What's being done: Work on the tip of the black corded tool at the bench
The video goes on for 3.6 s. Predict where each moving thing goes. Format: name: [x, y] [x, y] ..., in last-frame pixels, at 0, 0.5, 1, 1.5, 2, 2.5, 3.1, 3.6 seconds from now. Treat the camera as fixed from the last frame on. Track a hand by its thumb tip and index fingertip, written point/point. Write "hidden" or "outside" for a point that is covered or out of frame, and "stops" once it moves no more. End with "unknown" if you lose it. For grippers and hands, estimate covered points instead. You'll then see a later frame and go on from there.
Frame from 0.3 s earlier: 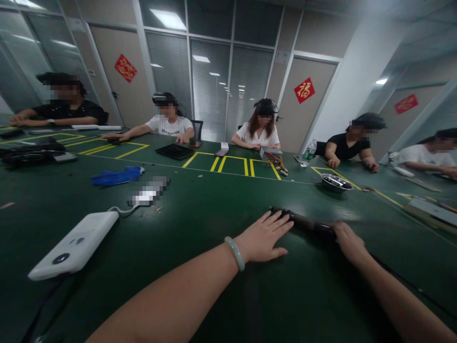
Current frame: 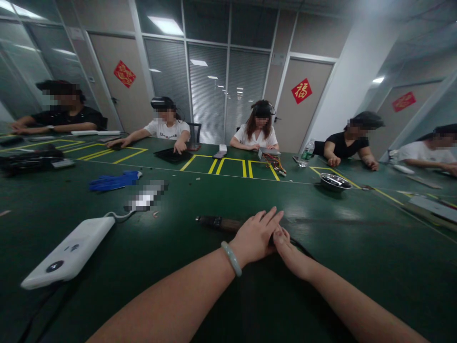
left hand: [280, 247]/[284, 214] [278, 240]/[276, 232] [275, 243]/[275, 236] [275, 237]/[274, 233] stops
right hand: [274, 234]/[265, 222] [307, 262]/[310, 261] [307, 237]/[305, 239] [293, 235]/[290, 233] [289, 241]/[287, 243] [288, 242]/[286, 242] [286, 239]/[284, 240] [286, 237]/[281, 236]

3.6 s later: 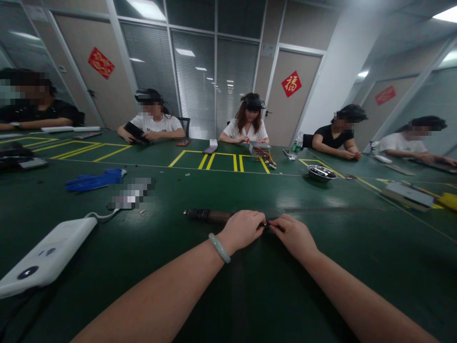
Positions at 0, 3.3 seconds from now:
black corded electric screwdriver: [226, 218] [348, 227]
right hand: [273, 226]/[269, 225] [230, 265]/[221, 230]

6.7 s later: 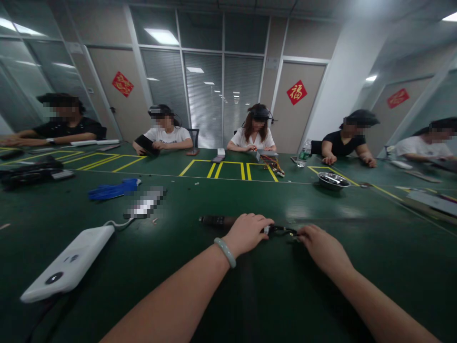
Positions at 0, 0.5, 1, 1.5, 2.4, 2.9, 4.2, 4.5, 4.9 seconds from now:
left hand: [271, 240]/[276, 224] [275, 237]/[276, 231] [274, 236]/[278, 232] [275, 236]/[278, 232] [274, 237]/[278, 232] [275, 237]/[277, 232] [276, 238]/[279, 231] [275, 239]/[281, 227] [276, 241]/[286, 223]
right hand: [302, 238]/[300, 238] [289, 234]/[289, 237] [287, 238]/[287, 239] [285, 238]/[288, 239] [284, 238]/[287, 239] [284, 238]/[287, 239] [284, 235]/[284, 236] [283, 234]/[284, 235] [288, 234]/[289, 234]

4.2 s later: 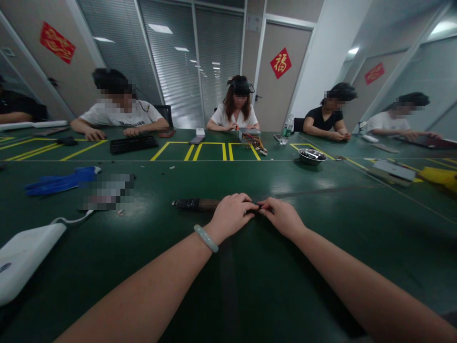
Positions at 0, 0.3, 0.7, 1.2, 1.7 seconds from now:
black corded electric screwdriver: [216, 206] [216, 206] [220, 205] [272, 207] [343, 210]
left hand: [255, 215]/[258, 208] [254, 215]/[260, 204] [255, 217]/[264, 199] [261, 240]/[271, 217] [262, 243]/[270, 223]

